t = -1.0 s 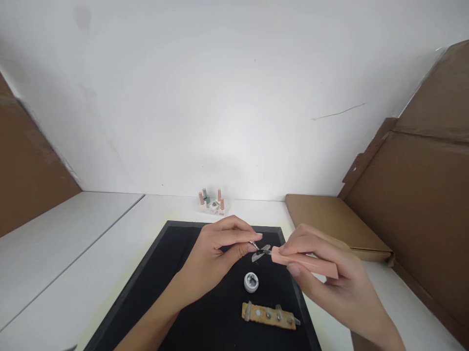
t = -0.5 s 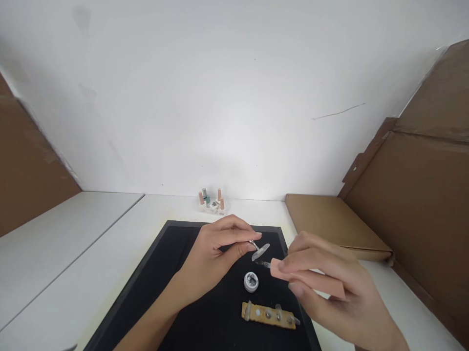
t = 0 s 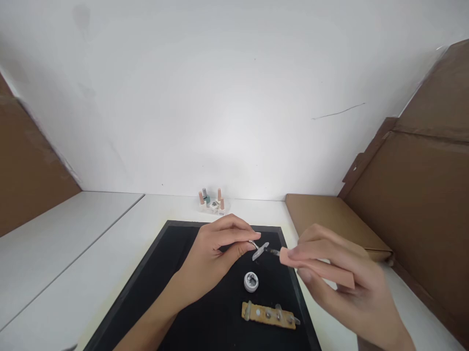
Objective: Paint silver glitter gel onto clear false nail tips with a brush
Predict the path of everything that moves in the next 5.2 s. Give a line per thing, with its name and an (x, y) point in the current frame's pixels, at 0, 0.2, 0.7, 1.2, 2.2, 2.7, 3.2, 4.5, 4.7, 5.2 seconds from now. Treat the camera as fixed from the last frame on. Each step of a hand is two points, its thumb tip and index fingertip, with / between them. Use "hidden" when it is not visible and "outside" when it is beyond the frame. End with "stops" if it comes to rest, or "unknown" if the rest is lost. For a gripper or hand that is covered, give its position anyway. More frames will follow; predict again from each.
clear false nail tip on metal holder: (259, 251) (263, 248) (263, 249) (262, 239) (260, 239) (260, 239) (261, 238) (261, 250) stops
pink-handled gel brush: (312, 265) (303, 272) (311, 268) (305, 267) (312, 265) (313, 265) (308, 261) (315, 259) (317, 273) (320, 276)
left hand: (251, 240)/(267, 241) (254, 239)/(270, 240) (254, 242)/(266, 245) (254, 242)/(261, 245) (254, 244)/(259, 249) (254, 245)/(259, 250) (254, 244)/(260, 249) (251, 243)/(262, 250) (251, 242)/(263, 248) (251, 241)/(263, 246)
right hand: (297, 260)/(284, 260) (293, 266)/(276, 268) (299, 260)/(283, 261) (294, 261)/(281, 263) (296, 262)/(285, 257) (296, 261)/(285, 256) (293, 258)/(283, 254) (302, 257)/(290, 251) (301, 266)/(290, 266) (300, 267)/(289, 265)

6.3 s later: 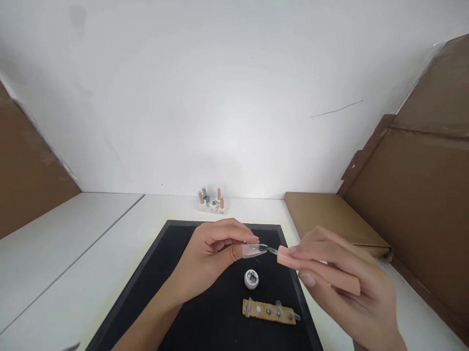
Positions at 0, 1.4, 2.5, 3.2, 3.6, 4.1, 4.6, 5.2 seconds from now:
clear false nail tip on metal holder: (254, 251) (256, 239) (254, 236) (257, 237) (255, 242) (251, 250) (250, 239) (255, 238)
pink-handled gel brush: (314, 268) (308, 271) (312, 275) (313, 280) (310, 273) (314, 261) (314, 267) (303, 263)
left hand: (252, 246)/(264, 244) (251, 239)/(257, 241) (247, 237)/(252, 242) (248, 236)/(253, 242) (249, 238)/(255, 244) (246, 242)/(256, 244) (249, 242)/(256, 246) (250, 239)/(257, 244)
right hand: (294, 265)/(285, 256) (293, 270)/(284, 261) (299, 264)/(286, 263) (300, 267)/(283, 270) (295, 265)/(282, 262) (297, 257)/(285, 246) (296, 263)/(293, 251) (294, 264)/(279, 260)

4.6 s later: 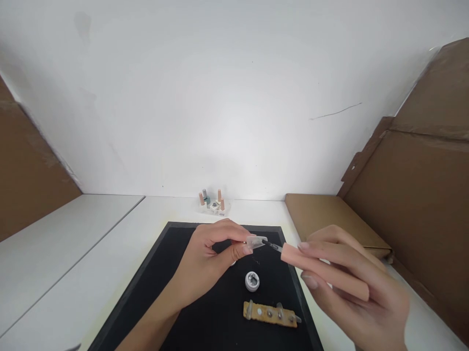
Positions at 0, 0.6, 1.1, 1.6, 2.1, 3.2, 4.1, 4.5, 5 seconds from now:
clear false nail tip on metal holder: (255, 242) (260, 240) (260, 241) (259, 238) (263, 245) (262, 250) (262, 247) (262, 244) (256, 248)
pink-handled gel brush: (320, 269) (308, 265) (310, 269) (314, 278) (311, 272) (311, 274) (310, 270) (312, 276) (323, 263)
right hand: (301, 265)/(298, 253) (299, 266)/(285, 262) (304, 271)/(285, 272) (303, 267)/(294, 287) (308, 270)/(287, 274) (305, 269)/(289, 282) (305, 269)/(288, 276) (301, 264)/(298, 289) (304, 260)/(298, 251)

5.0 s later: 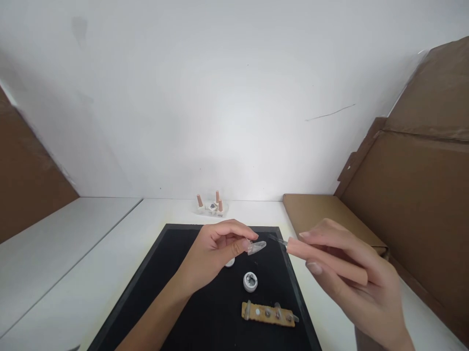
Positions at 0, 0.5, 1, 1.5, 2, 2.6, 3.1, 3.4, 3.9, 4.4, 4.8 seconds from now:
clear false nail tip on metal holder: (256, 248) (263, 248) (259, 257) (266, 249) (260, 254) (265, 257) (264, 247) (266, 254) (259, 247) (260, 255) (261, 248)
pink-handled gel brush: (322, 259) (304, 269) (312, 257) (305, 267) (319, 261) (309, 259) (309, 272) (307, 263) (312, 271) (311, 257) (305, 274)
left hand: (252, 241)/(260, 239) (259, 244)/(265, 241) (255, 249)/(262, 249) (259, 245)/(266, 245) (253, 248)/(262, 248) (256, 252)/(267, 255) (255, 246)/(265, 245) (256, 250)/(267, 251) (252, 244)/(259, 242) (254, 250)/(259, 251) (259, 245)/(258, 243)
right hand: (304, 258)/(298, 248) (291, 266)/(281, 267) (298, 254)/(289, 251) (294, 264)/(281, 267) (301, 259)/(293, 257) (295, 255)/(285, 253) (296, 268)/(285, 269) (294, 259)/(283, 258) (296, 265)/(285, 263) (299, 255)/(290, 250) (292, 268)/(280, 266)

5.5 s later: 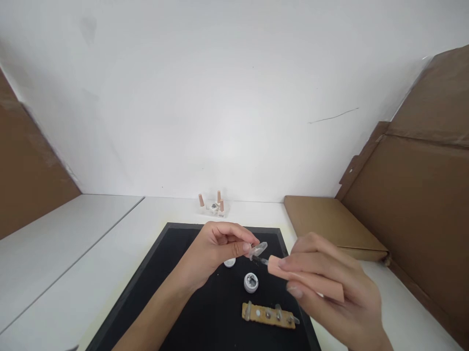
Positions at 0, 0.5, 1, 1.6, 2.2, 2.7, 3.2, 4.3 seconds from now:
clear false nail tip on metal holder: (257, 250) (254, 250) (259, 251) (252, 254) (251, 255) (253, 262) (259, 256) (255, 254)
pink-handled gel brush: (302, 277) (305, 271) (295, 272) (302, 268) (306, 274) (304, 267) (296, 276) (298, 268)
left hand: (259, 247)/(257, 245) (257, 247)/(255, 245) (261, 248)/(259, 245) (254, 250)/(252, 247) (253, 249)/(250, 248) (252, 254)/(252, 254) (254, 249)/(259, 248) (255, 249)/(255, 249)

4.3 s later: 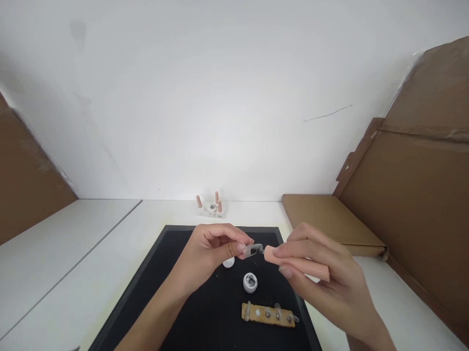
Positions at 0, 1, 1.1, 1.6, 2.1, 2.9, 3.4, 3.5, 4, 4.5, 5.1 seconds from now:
clear false nail tip on metal holder: (251, 251) (246, 243) (245, 243) (250, 240) (252, 239) (253, 241) stops
pink-handled gel brush: (293, 262) (293, 264) (295, 264) (293, 264) (292, 264) (293, 267) (293, 266) (294, 268) (298, 270) (298, 271) (295, 267)
right hand: (282, 257)/(272, 258) (283, 259)/(274, 263) (285, 257)/(275, 261) (281, 259)/(272, 257) (283, 257)/(271, 260) (284, 260)/(272, 261) (285, 260)/(273, 262) (286, 258)/(274, 265) stops

